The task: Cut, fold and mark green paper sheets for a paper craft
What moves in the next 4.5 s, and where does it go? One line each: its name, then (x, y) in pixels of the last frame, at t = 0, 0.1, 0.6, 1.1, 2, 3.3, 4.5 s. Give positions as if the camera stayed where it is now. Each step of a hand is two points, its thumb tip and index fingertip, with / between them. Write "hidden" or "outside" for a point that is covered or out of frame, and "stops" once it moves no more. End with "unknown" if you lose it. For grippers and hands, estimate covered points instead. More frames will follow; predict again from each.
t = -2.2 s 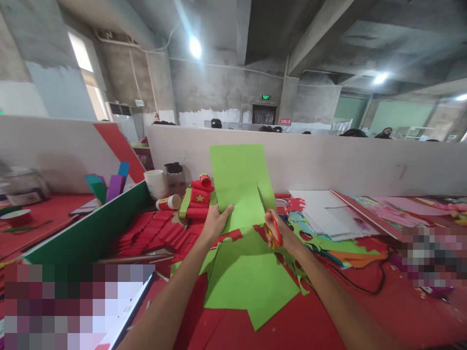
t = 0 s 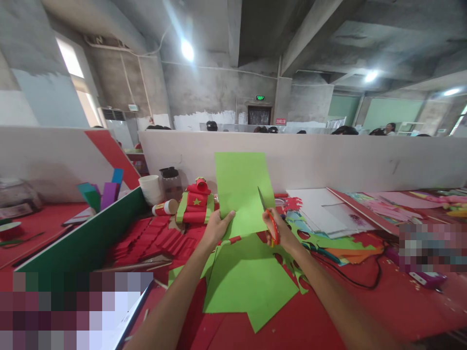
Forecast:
red and yellow scissors: (270, 221) (270, 221) (270, 221) (271, 220) (272, 219) (291, 223) (295, 234)
green paper sheet: (243, 195) (243, 196) (242, 195) (247, 196) (247, 197) hidden (251, 221)

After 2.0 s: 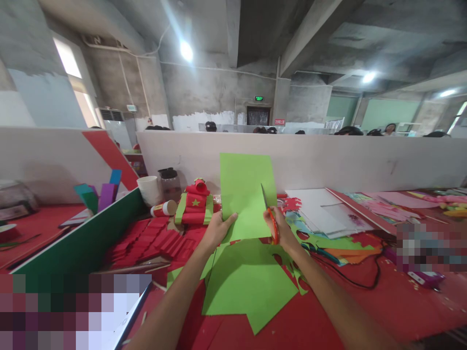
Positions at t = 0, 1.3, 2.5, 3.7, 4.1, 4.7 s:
red and yellow scissors: (271, 220) (290, 223) (294, 235) stops
green paper sheet: (247, 197) hidden (250, 222) (247, 224) stops
right hand: (262, 214)/(265, 214) (286, 222)/(280, 227) (285, 236)/(285, 241) (281, 235)/(284, 238) unknown

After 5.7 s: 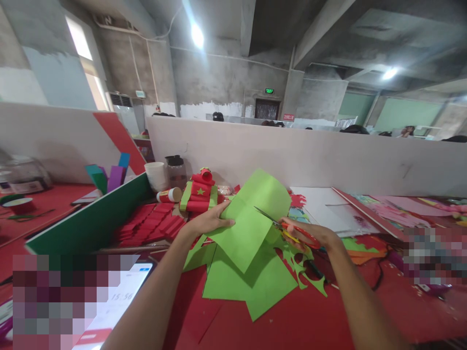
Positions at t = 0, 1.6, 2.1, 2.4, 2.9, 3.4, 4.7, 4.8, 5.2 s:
green paper sheet: (249, 221) (248, 222) (248, 224) (248, 225) (248, 228) (247, 228) (245, 231) stops
right hand: (283, 231)/(286, 237) (277, 229)/(286, 236) (277, 229)/(284, 235) (276, 230)/(286, 235) (280, 231)/(283, 241) (274, 230)/(285, 238) stops

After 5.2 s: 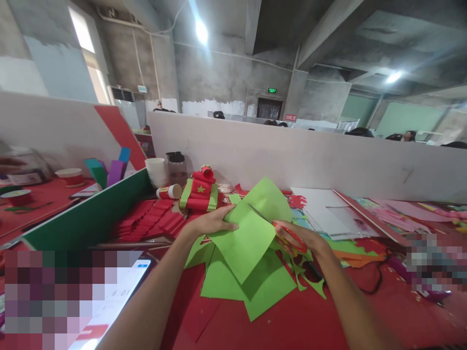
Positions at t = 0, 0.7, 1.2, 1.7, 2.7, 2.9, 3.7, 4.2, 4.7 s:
red and yellow scissors: (285, 233) (283, 231) (281, 231) (281, 233) (275, 234) (277, 234) (275, 233) stops
green paper sheet: (244, 233) (245, 232) (244, 238) (245, 240) (241, 241) (241, 241) (242, 247) stops
right hand: (272, 229)/(279, 240) (268, 227)/(278, 233) (269, 230)/(273, 236) (267, 229)/(272, 237) (262, 228)/(266, 234) (265, 227)/(263, 232) (263, 227)/(264, 235) (258, 227)/(265, 233) (260, 225)/(267, 234)

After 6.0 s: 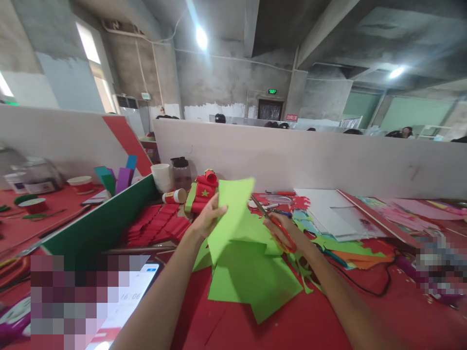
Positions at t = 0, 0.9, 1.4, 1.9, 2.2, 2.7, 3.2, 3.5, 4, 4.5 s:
red and yellow scissors: (277, 227) (275, 294) (275, 294) (275, 294) (275, 294) (275, 294) (275, 294) (275, 294) hidden hidden
green paper sheet: (230, 214) (240, 205) (231, 197) (251, 269) (249, 272) (250, 269) (251, 269) (253, 280) (254, 294) (254, 294)
green paper offcut with strip: (259, 232) (248, 235) (265, 206) (315, 184) (297, 193) (287, 199) (286, 201) (284, 202) stops
left hand: (231, 210)/(233, 196) (231, 204)/(228, 197) (225, 199)/(224, 194) (249, 247)/(245, 241) (246, 252)/(242, 245) (247, 250)/(240, 245) (249, 251)/(252, 237) (248, 261)/(257, 234) (243, 284)/(263, 238) (245, 284)/(265, 243)
right hand: (262, 225)/(265, 229) (261, 247)/(259, 231) (280, 211)/(277, 212) (315, 199)/(320, 202) (306, 201)/(308, 201) (297, 204)/(297, 200) (297, 204)/(296, 200) (296, 205)/(295, 201) stops

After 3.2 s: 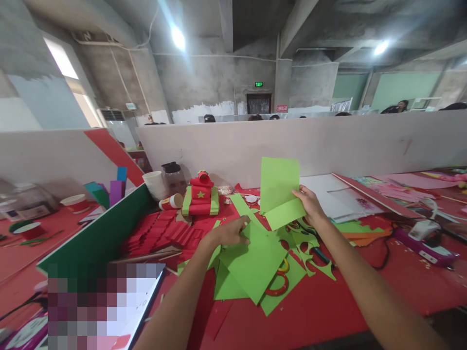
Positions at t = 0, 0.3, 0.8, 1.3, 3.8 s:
green paper sheet: (254, 261) (257, 270) (259, 284) (258, 283) (239, 311)
green paper offcut with strip: (281, 191) (279, 191) (278, 194) (277, 195) (254, 256)
left hand: (250, 244)/(252, 230) (250, 253)/(257, 226) (246, 276)/(262, 229) (248, 276)/(264, 234) (221, 266)/(227, 250)
right hand: (292, 192)/(291, 188) (290, 193)/(290, 189) (289, 192)/(289, 190) (289, 194)/(288, 190) (268, 247)/(259, 246)

